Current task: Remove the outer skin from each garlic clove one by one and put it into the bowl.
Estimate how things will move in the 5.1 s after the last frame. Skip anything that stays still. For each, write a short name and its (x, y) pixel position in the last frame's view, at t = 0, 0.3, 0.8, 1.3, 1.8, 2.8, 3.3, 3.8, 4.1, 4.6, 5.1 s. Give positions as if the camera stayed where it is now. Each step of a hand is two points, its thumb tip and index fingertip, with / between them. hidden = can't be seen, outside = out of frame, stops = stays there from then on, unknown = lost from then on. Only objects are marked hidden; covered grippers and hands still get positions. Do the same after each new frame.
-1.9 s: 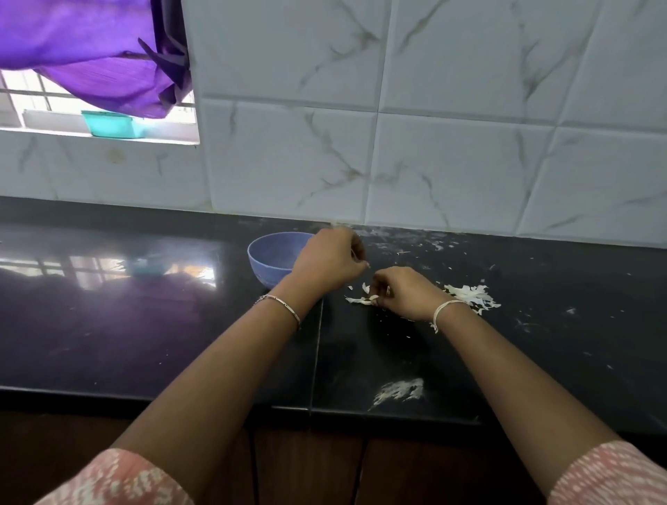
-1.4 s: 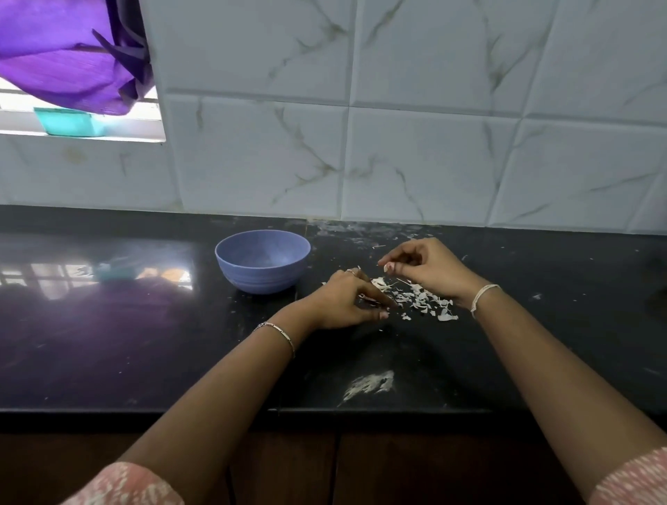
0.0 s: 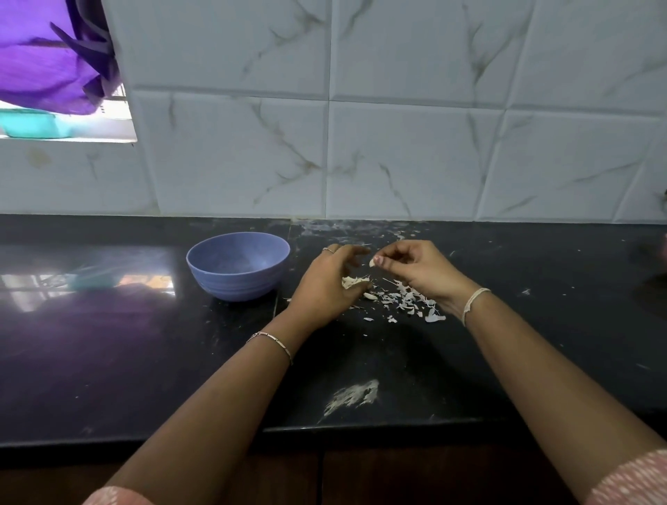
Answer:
small garlic clove: (373, 262) (387, 253) (390, 253) (387, 254) (392, 254) (392, 257) (389, 254) (394, 255) (400, 254) (392, 250) (383, 248)
left hand: (372, 283)/(369, 251) (390, 255)/(388, 249) (390, 256)/(388, 252) (388, 259)/(384, 257) (390, 256)/(395, 248) (388, 253)/(391, 255) (391, 260)/(389, 257) (394, 261)/(393, 256) (399, 256)/(402, 251) (393, 250)/(393, 249) (382, 249)/(394, 247)
right hand: (374, 260)/(373, 261) (387, 256)/(385, 257) (387, 251)/(390, 256) (391, 254)/(390, 255) (394, 253)/(393, 258) (397, 259)/(392, 250) (395, 256)/(392, 255) (399, 257)/(395, 259) (396, 257)/(392, 259) (394, 251)/(394, 254) (395, 272)/(399, 272)

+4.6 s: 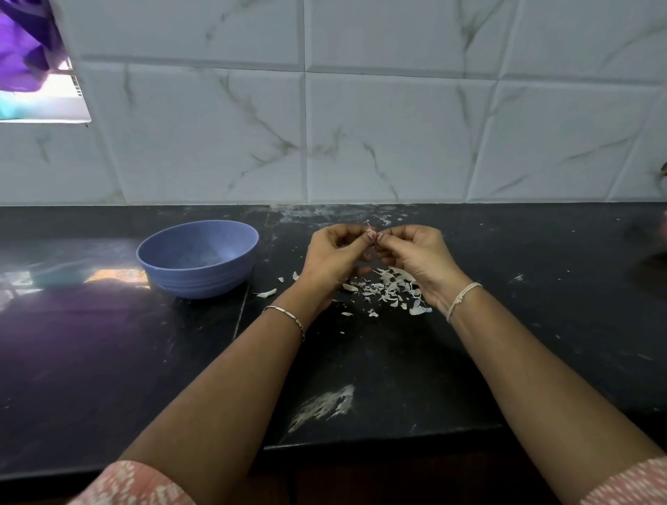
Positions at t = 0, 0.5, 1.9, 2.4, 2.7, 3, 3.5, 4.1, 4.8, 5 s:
small garlic clove: (373, 235) (363, 234) (376, 235) (379, 234) (385, 235) (383, 239) (384, 244) (405, 236) (377, 239) (372, 236)
left hand: (374, 235)/(374, 235) (362, 235)/(375, 233) (375, 244)/(372, 238) (374, 240)/(374, 238) (371, 243)/(370, 238) (377, 241)/(374, 240) (376, 243)/(376, 246) (377, 264)/(375, 261) (376, 238)/(373, 234) (373, 234)/(369, 235)
right hand: (374, 236)/(375, 240) (377, 260)/(382, 261) (384, 232)/(378, 236) (388, 229)/(386, 235) (395, 227)/(393, 232) (393, 231)/(394, 238) (394, 236)/(391, 243) (409, 235)/(403, 239) (382, 238)/(385, 240) (375, 242)/(377, 240)

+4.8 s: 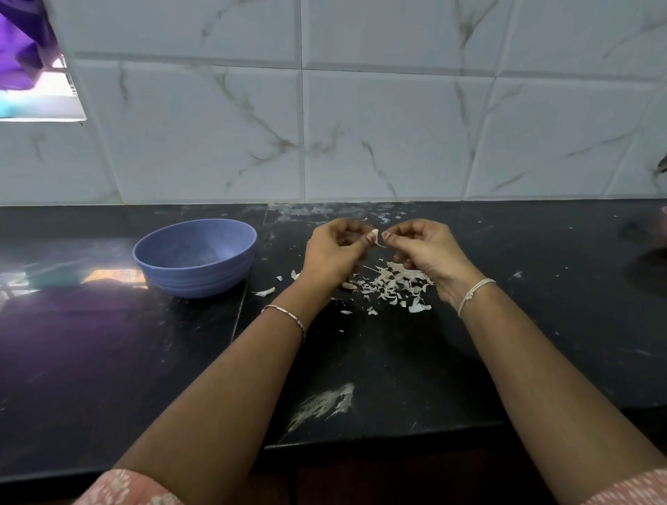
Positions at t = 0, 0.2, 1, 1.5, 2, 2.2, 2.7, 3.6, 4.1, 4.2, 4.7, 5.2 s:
small garlic clove: (375, 236) (370, 234) (380, 235) (378, 231) (371, 230) (361, 226) (359, 230) (371, 233) (371, 234) (371, 234) (376, 241) (373, 241)
left hand: (374, 236)/(371, 232) (372, 232)/(368, 233) (380, 240)/(372, 237) (364, 242)/(376, 238) (368, 237)/(366, 227) (360, 230)/(360, 227) (359, 232)/(369, 222) (372, 233)/(379, 225) (371, 234)/(378, 226) (372, 235)/(378, 227) (376, 242)/(385, 233) (379, 249)/(387, 232)
right hand: (381, 236)/(384, 238) (373, 240)/(376, 237) (392, 229)/(386, 228) (381, 234)/(376, 236) (381, 235)/(376, 237) (382, 243)/(377, 245) (388, 252)/(382, 249) (372, 240)/(375, 238) stops

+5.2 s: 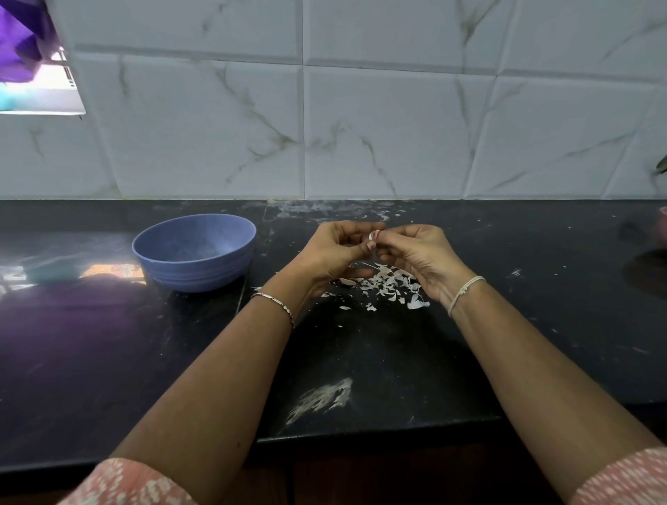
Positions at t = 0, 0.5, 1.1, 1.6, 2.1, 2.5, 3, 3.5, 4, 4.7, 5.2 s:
left hand: (379, 245)/(386, 228) (376, 245)/(386, 228) (376, 247)/(388, 231) (372, 239)/(374, 226) (367, 238)/(363, 240) (367, 236)/(365, 235) (367, 235)/(365, 230) (368, 238)/(368, 237) (368, 243)/(368, 232) (368, 240)/(371, 229) (369, 241)/(374, 232)

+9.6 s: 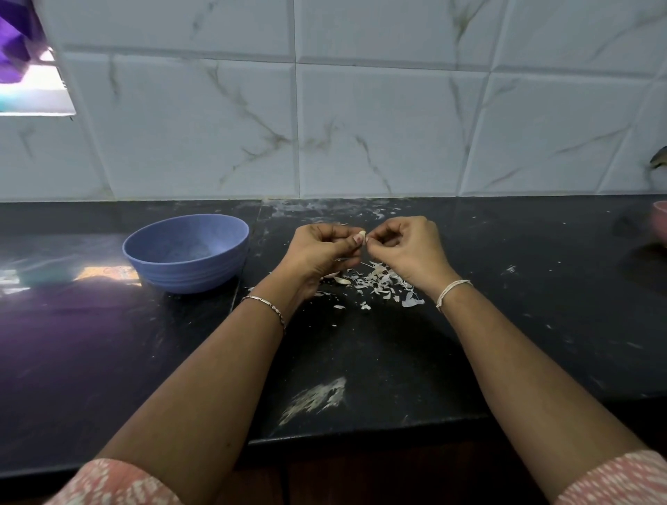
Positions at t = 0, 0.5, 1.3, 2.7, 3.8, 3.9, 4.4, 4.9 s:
right hand: (367, 241)/(366, 240) (364, 242)/(365, 244) (363, 241)/(366, 241) (363, 236)/(371, 237) (366, 237)/(376, 237) (366, 237)/(377, 238) (366, 230)/(371, 222) (366, 231)/(366, 228)

